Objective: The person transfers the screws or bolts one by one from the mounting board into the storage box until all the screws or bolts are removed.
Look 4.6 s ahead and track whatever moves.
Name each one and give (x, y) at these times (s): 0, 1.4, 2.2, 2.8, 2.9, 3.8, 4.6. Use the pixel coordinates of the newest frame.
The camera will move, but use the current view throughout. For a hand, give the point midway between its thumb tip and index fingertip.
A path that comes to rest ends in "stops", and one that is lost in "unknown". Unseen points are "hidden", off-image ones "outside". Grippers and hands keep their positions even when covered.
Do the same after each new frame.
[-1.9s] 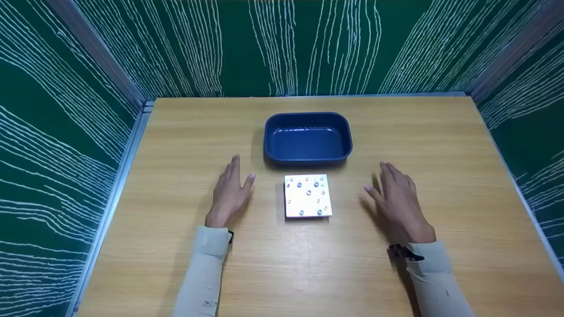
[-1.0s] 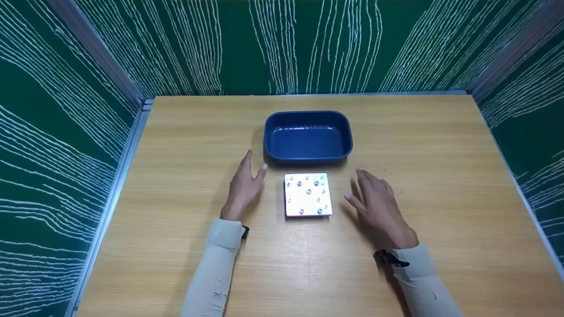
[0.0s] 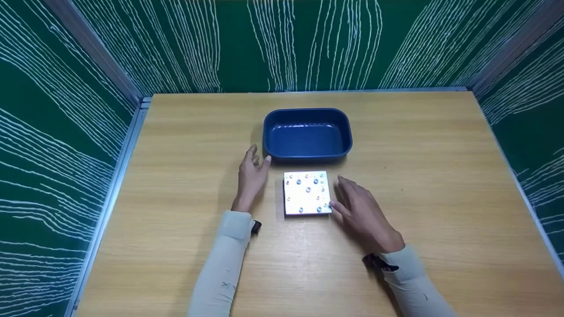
right hand: (346, 187) (337, 194) (336, 195) (335, 199) stops

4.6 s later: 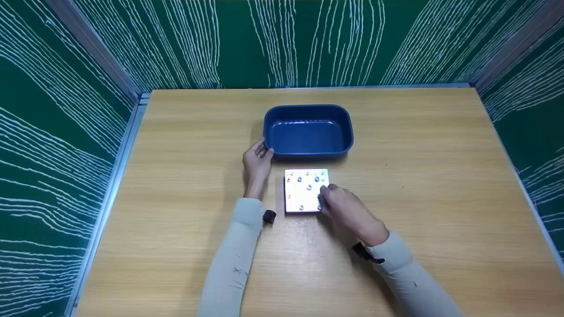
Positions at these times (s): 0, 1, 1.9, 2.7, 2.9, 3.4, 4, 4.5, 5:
small silver screw: (325, 203) (325, 202) (326, 202) (326, 202) (327, 202) (327, 201) (329, 200) (329, 195) (330, 178)
right hand: (335, 199) (332, 202) (333, 200) (332, 201) (334, 201) (333, 200) (340, 197) (339, 192) (340, 174)

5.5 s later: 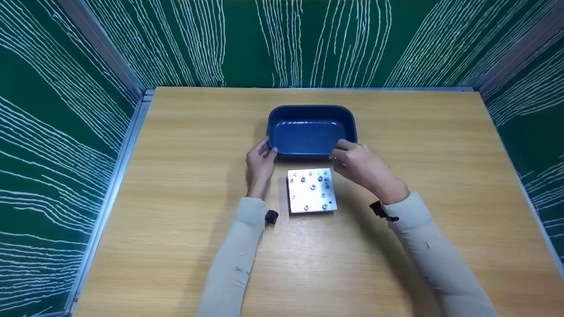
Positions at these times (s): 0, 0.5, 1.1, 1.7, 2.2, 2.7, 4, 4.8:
small silver screw: (334, 160) (331, 148) (328, 141) (328, 143) (330, 143) (331, 143) hidden (341, 144)
right hand: (342, 158) (339, 144) (336, 137) (335, 140) (338, 142) (340, 143) (338, 137) (334, 167)

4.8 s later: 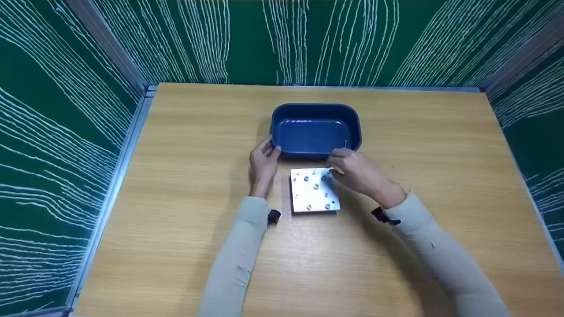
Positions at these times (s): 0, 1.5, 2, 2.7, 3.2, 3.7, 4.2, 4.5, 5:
small silver screw: (330, 186) (330, 185) (329, 185) (328, 185) (329, 184) (333, 182) (345, 158) (347, 144) (350, 133)
right hand: (338, 167) (340, 183) (337, 184) (338, 186) (338, 185) (346, 182) (358, 158) (362, 143) (362, 128)

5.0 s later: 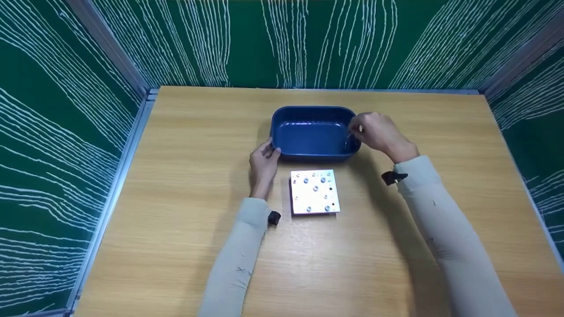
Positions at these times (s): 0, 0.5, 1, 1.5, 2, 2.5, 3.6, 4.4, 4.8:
right hand: (361, 130) (357, 125) (356, 126) (358, 127) (358, 128) (358, 128) (343, 132) (341, 153) (339, 167)

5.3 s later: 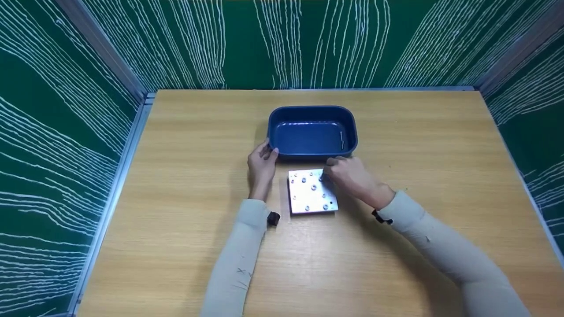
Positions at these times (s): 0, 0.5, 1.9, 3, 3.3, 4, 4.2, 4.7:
small silver screw: (327, 178) (326, 176) (326, 174) (343, 139) (344, 131) (337, 126) stops
right hand: (338, 170) (338, 170) (332, 170) (352, 136) (356, 128) (348, 122) stops

